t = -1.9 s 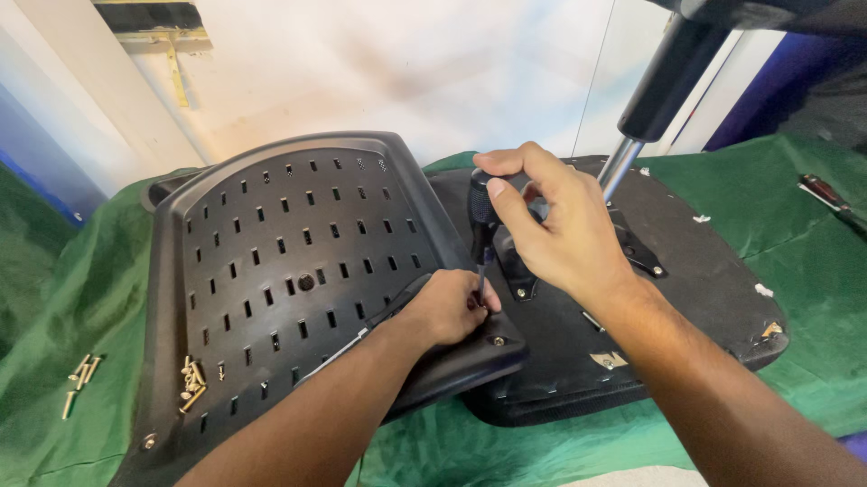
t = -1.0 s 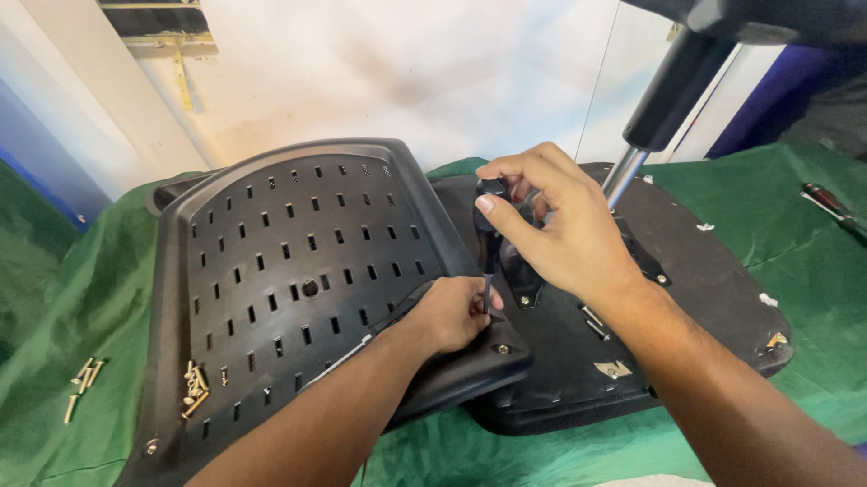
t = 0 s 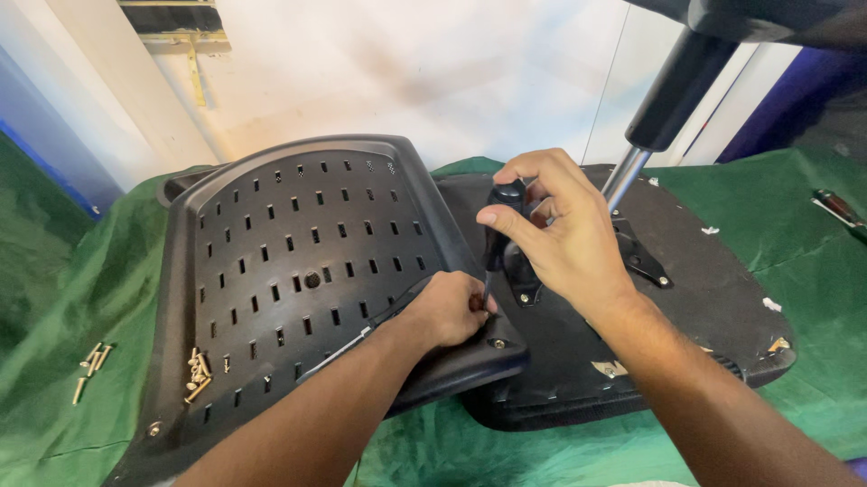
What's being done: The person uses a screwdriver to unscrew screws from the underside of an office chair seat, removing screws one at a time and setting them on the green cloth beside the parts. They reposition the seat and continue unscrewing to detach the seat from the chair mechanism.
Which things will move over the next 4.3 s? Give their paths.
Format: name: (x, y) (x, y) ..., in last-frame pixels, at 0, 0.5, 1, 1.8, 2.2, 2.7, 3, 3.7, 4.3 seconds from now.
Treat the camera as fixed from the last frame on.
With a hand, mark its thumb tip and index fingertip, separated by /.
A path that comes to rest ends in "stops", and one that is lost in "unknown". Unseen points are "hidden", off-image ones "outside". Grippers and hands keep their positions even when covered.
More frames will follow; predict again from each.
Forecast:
right hand: (479, 214)/(499, 178) (478, 201)/(495, 177) (488, 203)/(480, 175) (505, 196)/(487, 163) (485, 206)/(499, 178) (486, 205)/(491, 173) (504, 190)/(495, 166) (497, 198)/(489, 171) (490, 188)/(496, 184)

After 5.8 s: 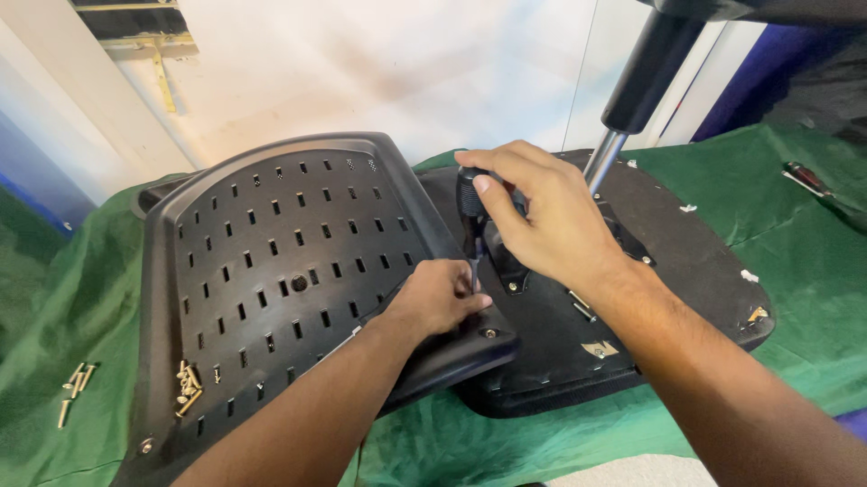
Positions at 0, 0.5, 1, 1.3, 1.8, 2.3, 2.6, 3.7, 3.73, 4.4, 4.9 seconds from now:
left hand: (483, 304)/(467, 298) (473, 311)/(484, 304) (476, 309)/(475, 301) (474, 316)/(484, 304) (486, 315)/(471, 308) (469, 316)/(479, 306) (486, 318)/(468, 306) (484, 308)/(478, 301) (483, 309)/(478, 300) (477, 308)/(480, 304) (483, 309)/(472, 299)
right hand: (477, 183)/(461, 155) (453, 195)/(482, 153) (483, 173)/(467, 150) (455, 189)/(483, 160) (471, 184)/(468, 158) (465, 188)/(459, 165) (462, 203)/(482, 179) (473, 175)/(484, 174) (470, 177)/(484, 174) (469, 198)/(461, 165) (476, 181)/(473, 166)

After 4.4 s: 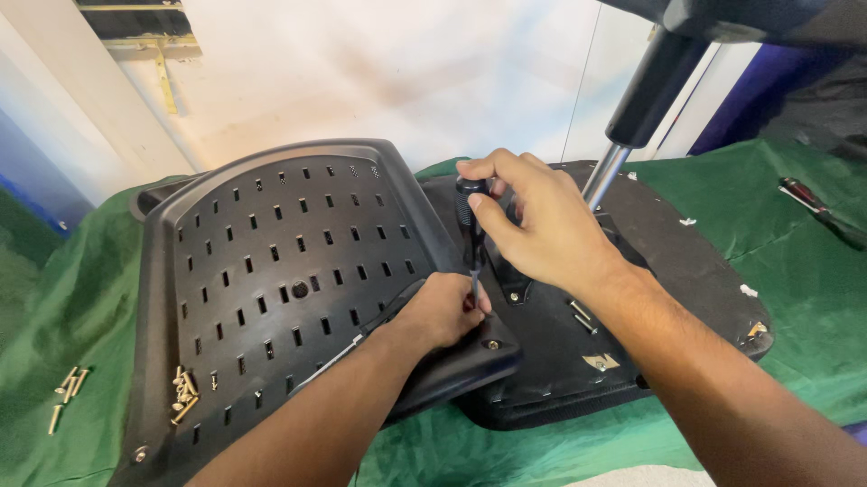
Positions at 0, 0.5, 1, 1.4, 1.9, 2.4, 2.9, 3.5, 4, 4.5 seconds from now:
right hand: (473, 205)/(466, 172) (481, 188)/(478, 174) (463, 204)/(491, 180) (456, 206)/(467, 184) (475, 194)/(474, 185) (465, 203)/(494, 181) (472, 202)/(460, 175) (455, 213)/(487, 177) (458, 191)/(476, 171) (472, 200)/(469, 173)

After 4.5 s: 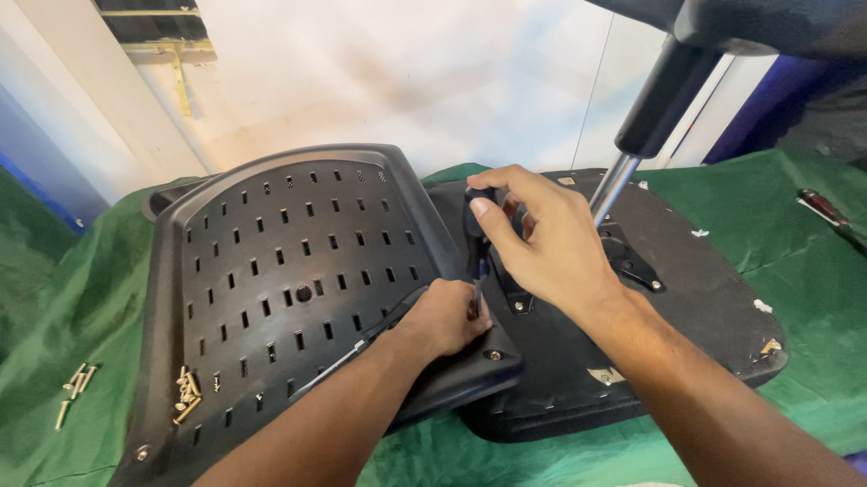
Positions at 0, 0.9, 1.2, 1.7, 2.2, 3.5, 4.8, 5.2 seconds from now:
right hand: (482, 210)/(478, 183) (477, 211)/(470, 184) (472, 209)/(469, 187) (463, 218)/(483, 190) (461, 229)/(468, 197) (485, 200)/(491, 192) (473, 214)/(478, 206) (475, 207)/(495, 195)

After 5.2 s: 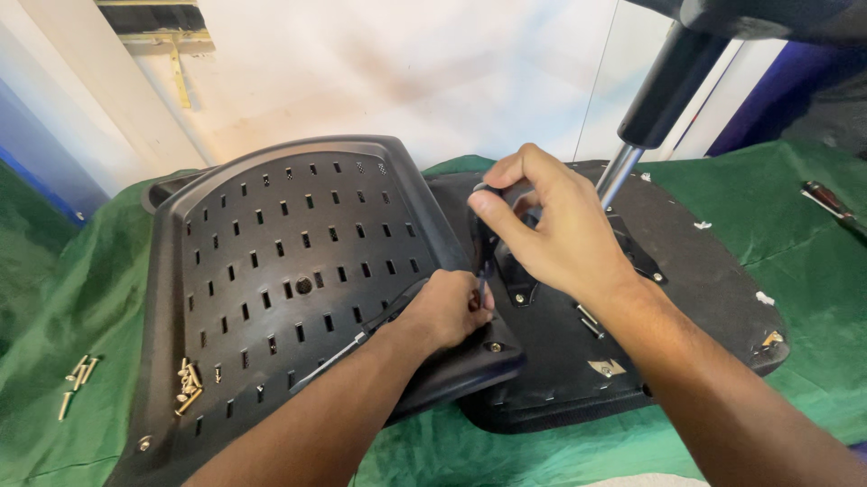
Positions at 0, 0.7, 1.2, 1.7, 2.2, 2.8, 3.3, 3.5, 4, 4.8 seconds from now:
right hand: (477, 199)/(497, 187) (476, 202)/(485, 187) (467, 210)/(494, 194) (468, 206)/(486, 197) (476, 206)/(485, 176) (467, 214)/(489, 188) (478, 203)/(487, 195) (471, 206)/(482, 195) (452, 217)/(479, 195) (466, 213)/(489, 198)

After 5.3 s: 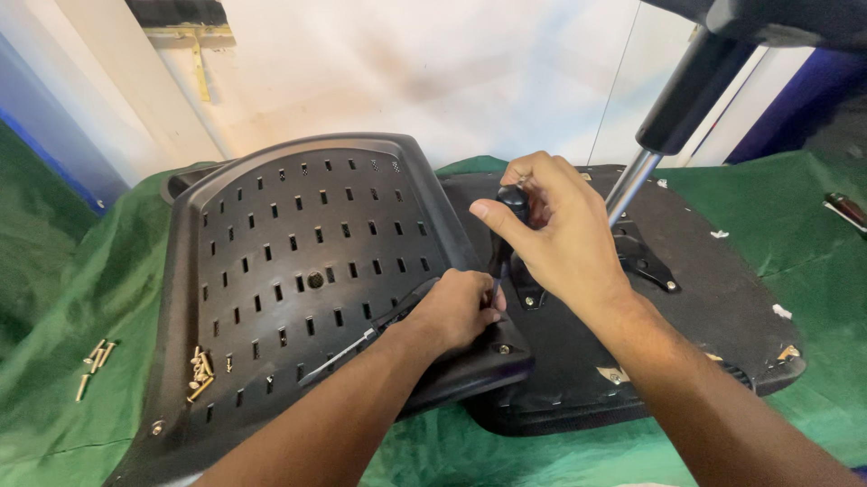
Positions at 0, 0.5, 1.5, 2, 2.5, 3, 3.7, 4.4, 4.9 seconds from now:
large black-handled screwdriver: (503, 249) (505, 248) (420, 263) (413, 252) (560, 326) (567, 383) (477, 243) (448, 218) (452, 253)
black slotted plastic chair panel: (316, 280) (316, 280) (316, 280) (316, 280) (305, 272) (286, 283) (252, 252) (265, 260) (262, 260)
small metal screw: hidden (492, 320) (306, 347) (229, 358) hidden hidden hidden hidden hidden
left hand: (493, 315)/(493, 311) (483, 313)/(500, 303) (299, 354)/(296, 346) (215, 374)/(204, 365) (206, 330)/(172, 313) (189, 308)/(191, 313) (180, 315)/(159, 327) (244, 347)/(226, 377) (253, 358)/(242, 385)
right hand: (477, 211)/(509, 186) (503, 223)/(515, 176) (430, 203)/(436, 178) (444, 188)/(455, 187) (487, 311)/(514, 294) (508, 344)/(529, 372) (430, 201)/(438, 202) (408, 175)/(418, 164) (403, 215)/(420, 231)

